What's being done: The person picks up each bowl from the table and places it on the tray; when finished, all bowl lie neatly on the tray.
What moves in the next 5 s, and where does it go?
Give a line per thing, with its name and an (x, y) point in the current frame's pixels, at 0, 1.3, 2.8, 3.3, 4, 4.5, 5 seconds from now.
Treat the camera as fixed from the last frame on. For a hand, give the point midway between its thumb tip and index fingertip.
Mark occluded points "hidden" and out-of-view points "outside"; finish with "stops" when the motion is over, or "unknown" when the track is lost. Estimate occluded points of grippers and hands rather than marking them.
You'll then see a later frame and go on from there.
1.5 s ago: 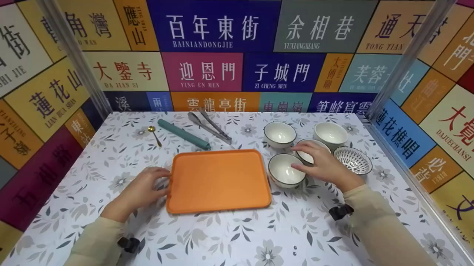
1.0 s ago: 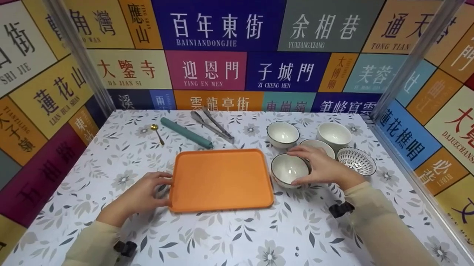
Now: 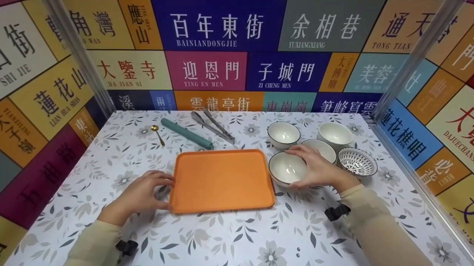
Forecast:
white bowl with dark rim: (288, 169) (232, 167) (191, 158) stops
right hand: (292, 166) (236, 163) (197, 153) (202, 155) (235, 160) (256, 158) (274, 147)

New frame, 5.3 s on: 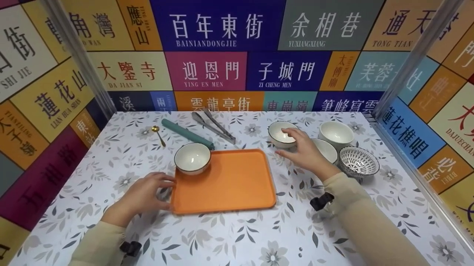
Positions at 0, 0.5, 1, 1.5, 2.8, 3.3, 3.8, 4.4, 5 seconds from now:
white bowl with dark rim: (283, 135) (284, 135) (283, 134) (282, 134) (265, 149) (248, 166) (232, 179) (208, 190) (197, 194)
right hand: (283, 137) (287, 131) (289, 129) (289, 130) (270, 144) (253, 162) (237, 175) (216, 186) (205, 189)

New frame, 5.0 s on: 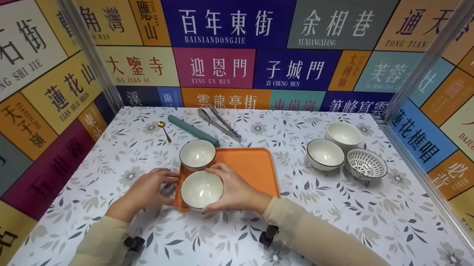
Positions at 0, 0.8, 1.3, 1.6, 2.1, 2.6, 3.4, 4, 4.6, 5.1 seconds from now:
right hand: (210, 186) (207, 185) (227, 176) (245, 169) (271, 158) (296, 151) (320, 147) (327, 148) (327, 149) (321, 149)

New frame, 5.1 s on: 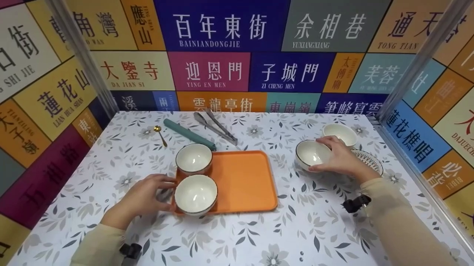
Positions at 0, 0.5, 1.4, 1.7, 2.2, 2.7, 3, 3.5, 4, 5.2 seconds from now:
white bowl with dark rim: (313, 156) (296, 160) (251, 168) (240, 169) (233, 170) stops
right hand: (317, 151) (299, 155) (255, 165) (243, 165) (237, 166) (234, 166) (242, 164) (272, 164) (294, 161) (347, 156)

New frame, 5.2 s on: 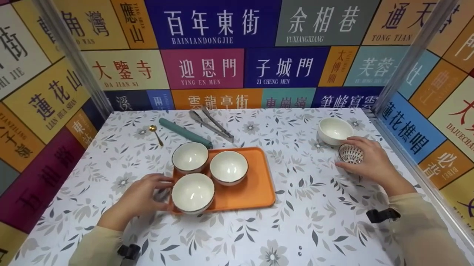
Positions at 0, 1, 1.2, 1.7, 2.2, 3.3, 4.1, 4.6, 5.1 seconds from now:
black-and-white patterned bowl: (357, 158) (358, 158) (358, 159) (354, 160) (331, 162) (279, 181) (265, 189) stops
right hand: (343, 150) (364, 155) (364, 154) (359, 156) (337, 158) (285, 178) (271, 185) (270, 185) (279, 176)

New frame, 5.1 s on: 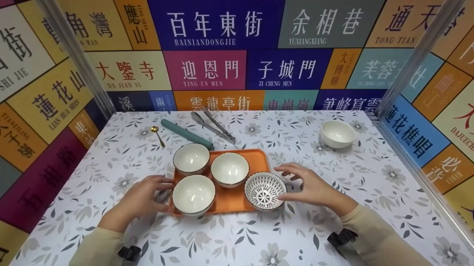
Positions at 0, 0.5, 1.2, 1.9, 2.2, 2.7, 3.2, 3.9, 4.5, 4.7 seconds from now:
plain white bowl: (338, 134) (338, 134) (338, 134) (338, 135) (338, 135) (337, 134) (337, 136) (313, 142) (284, 146) (277, 148)
right hand: (281, 179) (304, 155) (333, 134) (348, 128) (348, 128) (346, 126) (344, 130) (320, 136) (291, 141) (284, 143)

